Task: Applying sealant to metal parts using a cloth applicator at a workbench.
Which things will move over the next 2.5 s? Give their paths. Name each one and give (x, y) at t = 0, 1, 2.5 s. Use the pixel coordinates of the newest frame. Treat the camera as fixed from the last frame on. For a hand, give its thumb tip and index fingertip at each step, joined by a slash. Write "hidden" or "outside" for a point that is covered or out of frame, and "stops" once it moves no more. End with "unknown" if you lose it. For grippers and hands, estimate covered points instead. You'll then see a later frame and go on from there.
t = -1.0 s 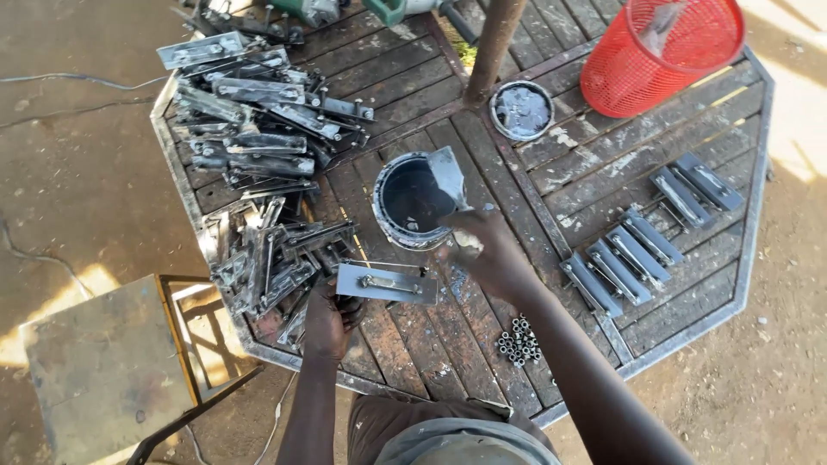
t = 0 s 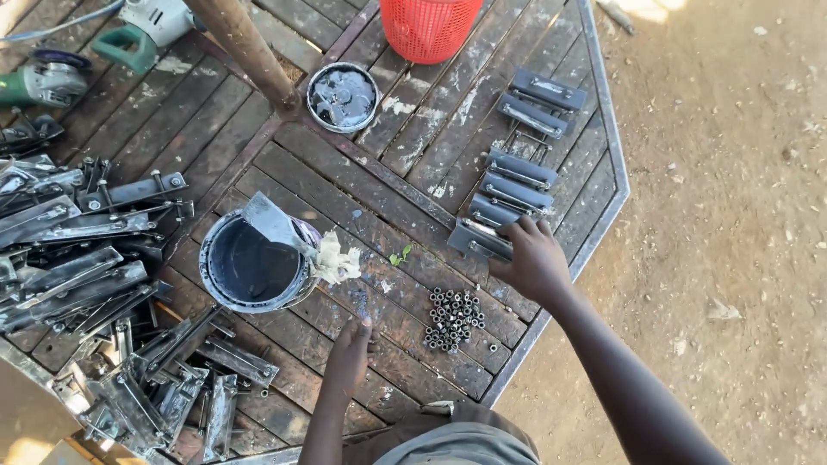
gray coated metal latch plate: (488, 242) (537, 146) (439, 250)
left hand: (367, 320)/(377, 326) (356, 328)/(345, 349) (173, 433)/(188, 425)
right hand: (486, 261)/(501, 231) (524, 161)/(538, 130) (227, 427)/(233, 412)

